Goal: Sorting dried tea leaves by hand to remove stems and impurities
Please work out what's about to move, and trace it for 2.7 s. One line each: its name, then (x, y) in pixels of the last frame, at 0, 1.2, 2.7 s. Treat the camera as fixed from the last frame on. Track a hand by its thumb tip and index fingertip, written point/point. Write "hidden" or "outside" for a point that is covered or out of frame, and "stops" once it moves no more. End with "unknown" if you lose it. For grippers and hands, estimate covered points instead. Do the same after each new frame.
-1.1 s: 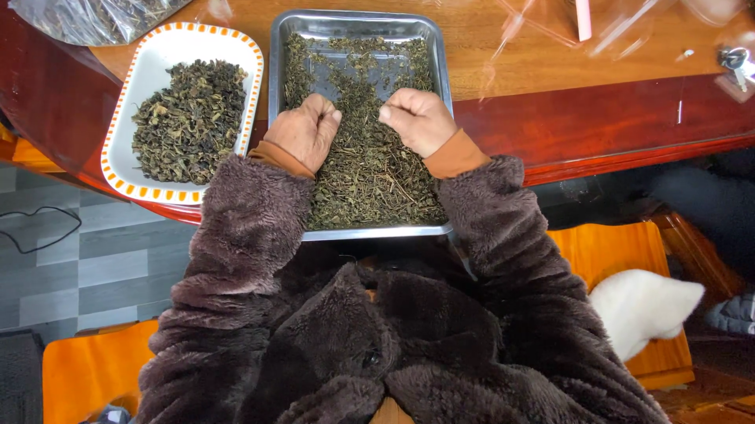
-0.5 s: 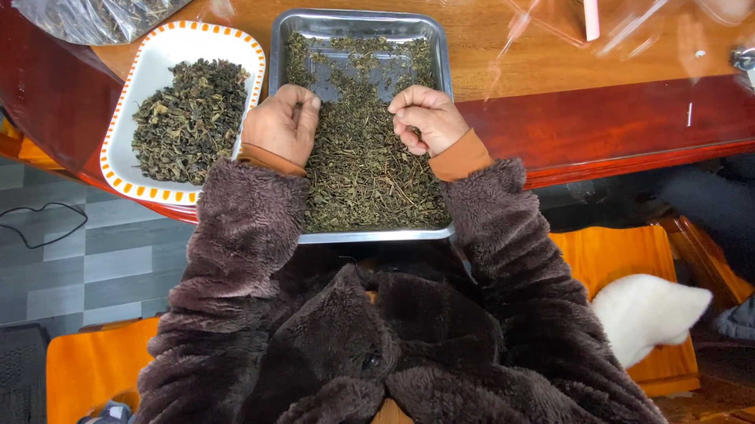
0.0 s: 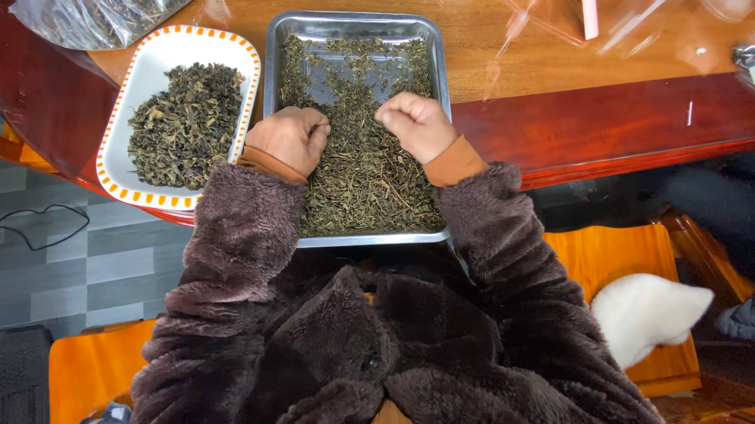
right hand: (391, 118)/(378, 118) (382, 120)/(379, 128) (404, 98)/(398, 95)

